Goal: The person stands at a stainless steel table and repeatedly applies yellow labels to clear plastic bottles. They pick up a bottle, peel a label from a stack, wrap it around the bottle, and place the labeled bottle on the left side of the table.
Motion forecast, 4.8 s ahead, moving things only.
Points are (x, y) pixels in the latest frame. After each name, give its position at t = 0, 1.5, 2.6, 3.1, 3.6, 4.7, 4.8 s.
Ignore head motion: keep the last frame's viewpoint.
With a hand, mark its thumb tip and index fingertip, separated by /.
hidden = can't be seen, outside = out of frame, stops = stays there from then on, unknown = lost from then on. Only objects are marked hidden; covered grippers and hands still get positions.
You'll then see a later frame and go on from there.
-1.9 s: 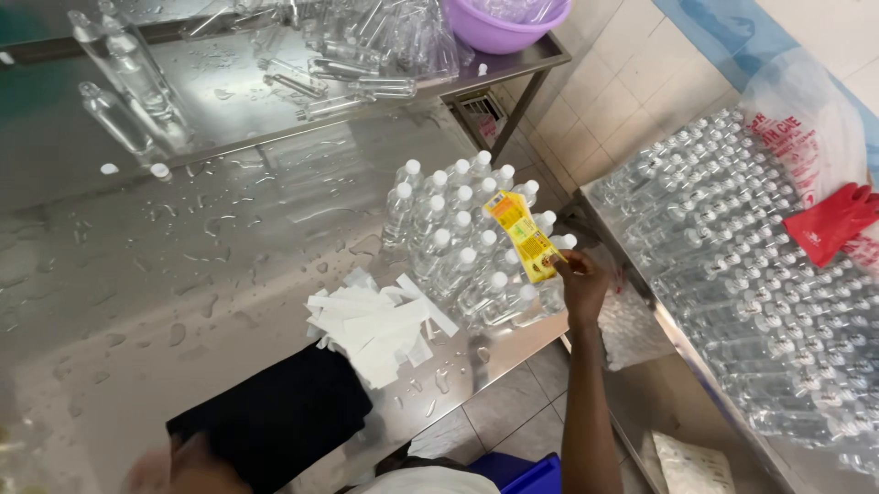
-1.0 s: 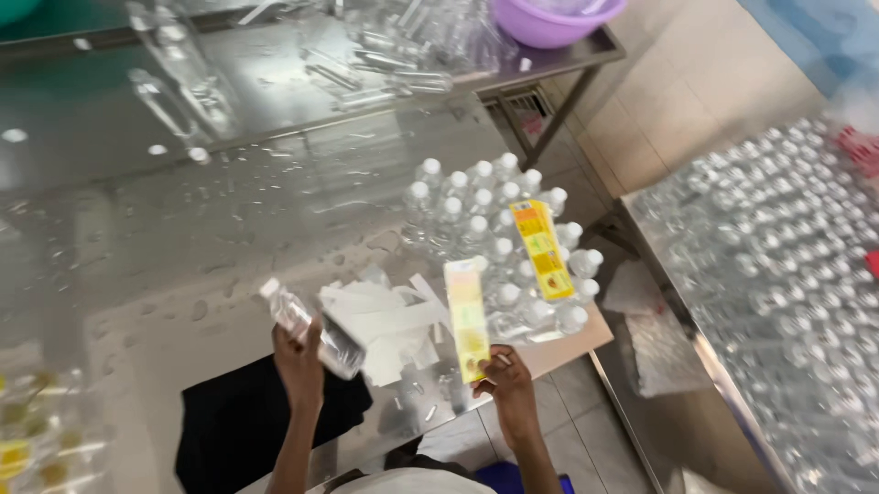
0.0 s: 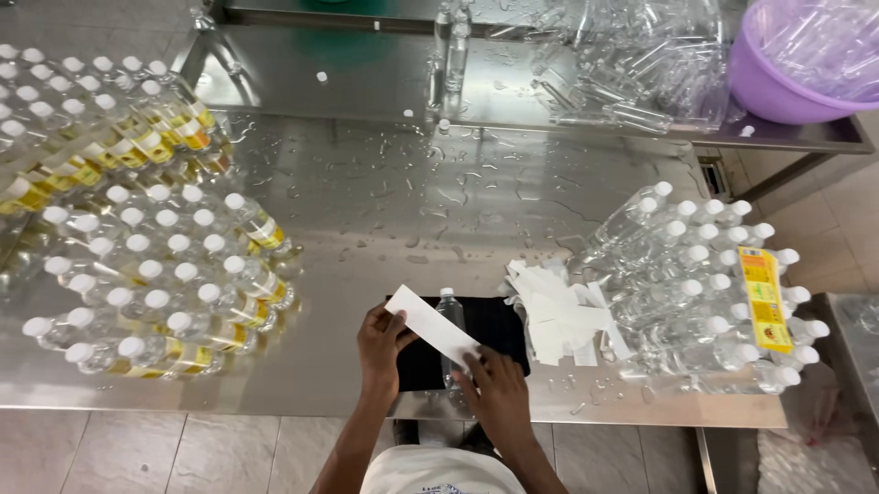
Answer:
yellow bottle label: (434, 327) (422, 360) (486, 346) (511, 357) (480, 300) (582, 376) (586, 341)
white label backing strip: hidden hidden hidden (517, 341) (582, 327) (582, 315) (582, 315)
left hand: (403, 312)/(397, 304) (408, 345)/(420, 343) (474, 335)/(476, 330) (506, 332)/(510, 326) (461, 290)/(460, 281) (555, 324)/(557, 324) (540, 314)/(539, 314)
right hand: (458, 370)/(464, 355) (413, 374)/(426, 341) (482, 348)/(484, 324) (534, 329)/(524, 337) (621, 345)/(624, 340) (598, 346)/(593, 337) (633, 356)/(626, 345)

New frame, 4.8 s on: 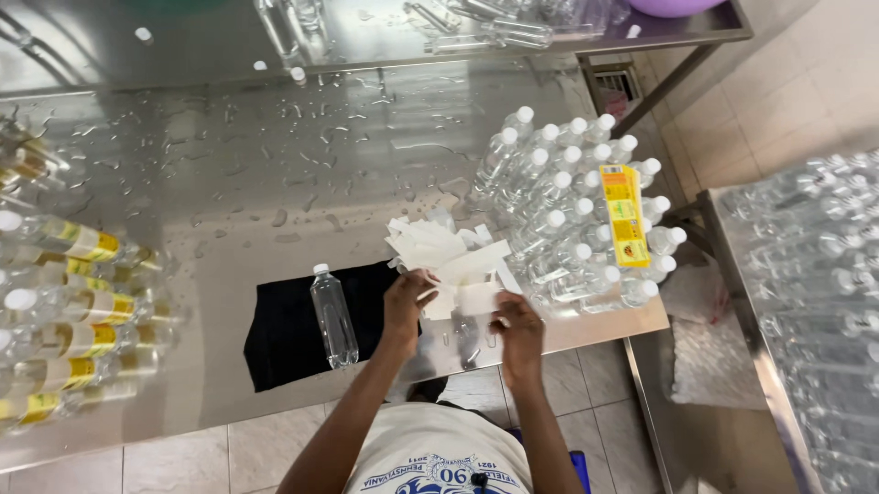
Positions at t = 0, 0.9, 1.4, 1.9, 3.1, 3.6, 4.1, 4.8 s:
clear plastic bottle with white cap: (334, 318) (334, 318) (334, 318) (334, 318) (336, 319) (243, 331) (131, 419) (51, 427)
yellow bottle label: (464, 298) (350, 323) (331, 333) (335, 338) (349, 340) (284, 340) (179, 425) (91, 420)
left hand: (421, 277)/(422, 276) (337, 319)/(341, 323) (313, 345)/(318, 343) (325, 350)/(327, 351) (333, 358)/(318, 354) (236, 340)/(261, 333) (135, 414)/(142, 376) (86, 412)/(13, 436)
right hand: (504, 307)/(496, 297) (386, 369)/(376, 362) (344, 354)/(347, 352) (350, 333)/(356, 347) (323, 352)/(365, 334) (263, 383)/(316, 326) (183, 443)/(178, 385) (256, 385)/(252, 352)

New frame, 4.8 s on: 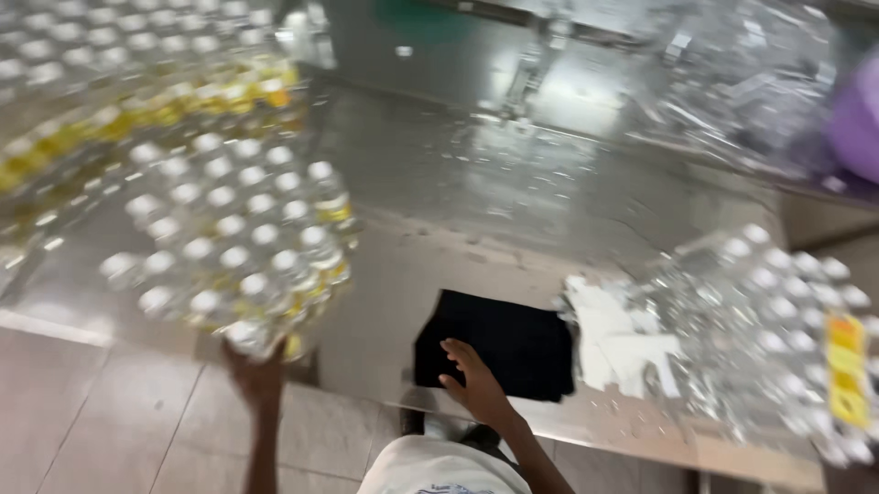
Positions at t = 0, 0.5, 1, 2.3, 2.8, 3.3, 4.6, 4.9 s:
clear plastic bottle with white cap: (832, 445) (832, 445) (818, 451) (488, 330) (522, 321) (515, 331) stops
yellow bottle label: (847, 370) (847, 370) (847, 370) (834, 363) (741, 327) (556, 350) (518, 375) (525, 375)
right hand: (442, 375)/(442, 343) (732, 438)/(764, 433) (789, 441)/(844, 455) (867, 400)/(874, 395) (755, 394)/(757, 386) (574, 409)/(585, 387) (510, 387)/(525, 362) (514, 378)/(530, 354)

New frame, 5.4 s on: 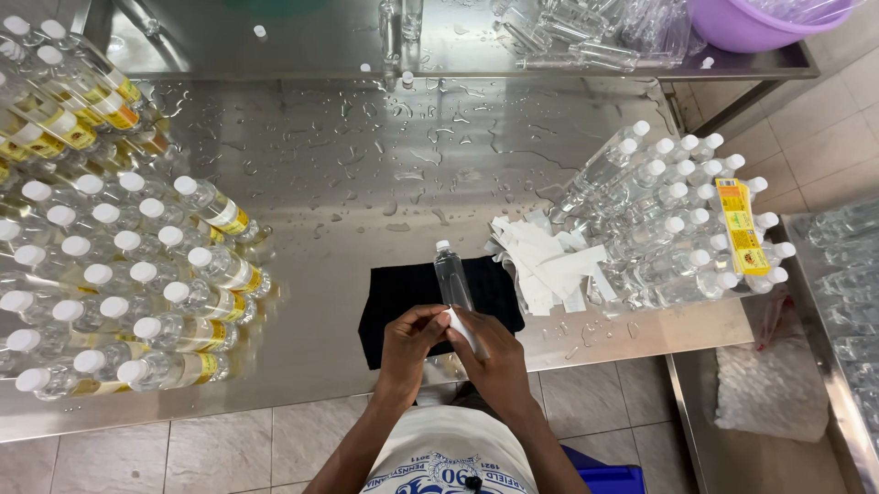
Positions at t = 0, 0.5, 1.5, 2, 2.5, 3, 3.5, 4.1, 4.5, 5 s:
yellow bottle label: (461, 329) (466, 310) (555, 314) (605, 308) (605, 297) (597, 298) (571, 302) (550, 320) (529, 320) (522, 338)
left hand: (447, 317)/(450, 309) (421, 298)/(421, 293) (573, 314)/(574, 292) (587, 295)/(584, 284) (591, 286)/(586, 278) (574, 289)/(571, 284) (561, 293)/(562, 292) (527, 307)/(530, 308) (501, 310)/(501, 304) (492, 323)/(493, 315)
right hand: (452, 336)/(454, 310) (481, 343)/(491, 301) (568, 307)/(563, 300) (622, 285)/(622, 272) (599, 296)/(600, 276) (596, 297)/(596, 278) (576, 304)/(569, 282) (544, 316)/(542, 302) (517, 328)/(522, 311) (498, 330)/(505, 313)

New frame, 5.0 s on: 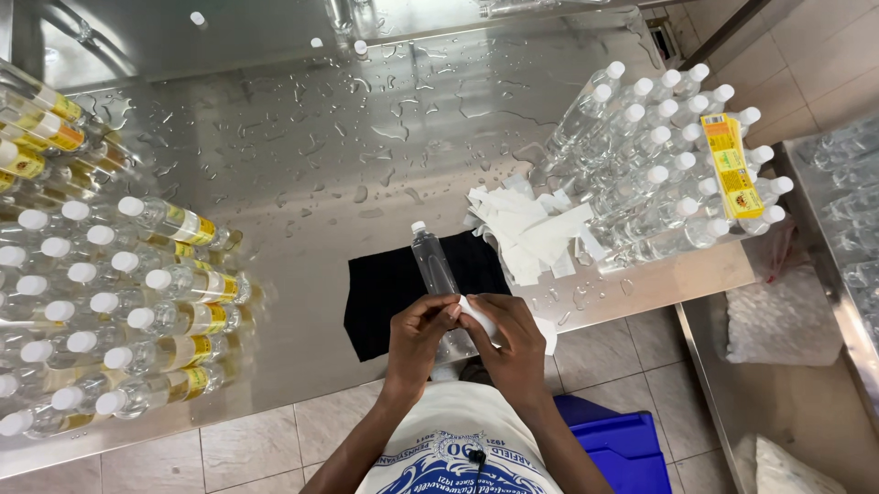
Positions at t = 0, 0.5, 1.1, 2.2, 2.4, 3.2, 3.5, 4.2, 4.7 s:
yellow bottle label: (492, 322) (483, 323) (490, 316) (543, 275) (558, 267) (549, 293) (540, 299) (501, 323) (482, 320)
left hand: (459, 310)/(462, 300) (460, 311)/(463, 301) (465, 294)/(468, 279) (503, 245)/(495, 232) (544, 260)/(543, 248) (533, 276)/(538, 258) (529, 282)/(538, 265) (459, 281)/(483, 278) (462, 279)/(479, 277)
right hand: (464, 317)/(469, 299) (466, 322)/(472, 302) (520, 280)/(513, 285) (554, 250)/(548, 250) (574, 243)/(568, 242) (541, 277)/(538, 269) (532, 288)/(527, 280) (517, 292)/(512, 286) (499, 298)/(495, 291)

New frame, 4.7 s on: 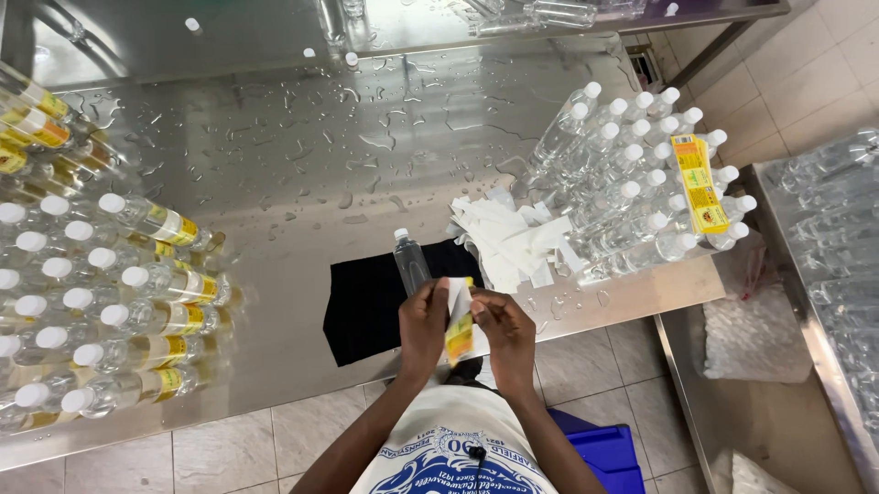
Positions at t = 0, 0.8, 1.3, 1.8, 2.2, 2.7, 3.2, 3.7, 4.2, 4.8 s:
yellow bottle label: (459, 324) (645, 296) (579, 259) (499, 249) (449, 259) (428, 281) (402, 287) (417, 296) stops
white label backing strip: (455, 298) (471, 222) (508, 207) stops
left hand: (441, 283)/(457, 283) (453, 222)/(451, 217) (563, 289)/(550, 270) (498, 269)/(495, 267) (462, 287)/(446, 273) (413, 302)/(409, 294) (402, 306)/(402, 299) (413, 307)/(415, 301) (415, 304)/(415, 311) (416, 302)/(415, 311)
right hand: (475, 302)/(472, 296) (678, 309)/(672, 304) (608, 267)/(605, 264) (531, 266)/(524, 259) (481, 274)/(473, 270) (454, 300)/(445, 295) (417, 317)/(397, 310) (439, 303)/(441, 314) (435, 298)/(440, 306) (435, 295)/(441, 304)

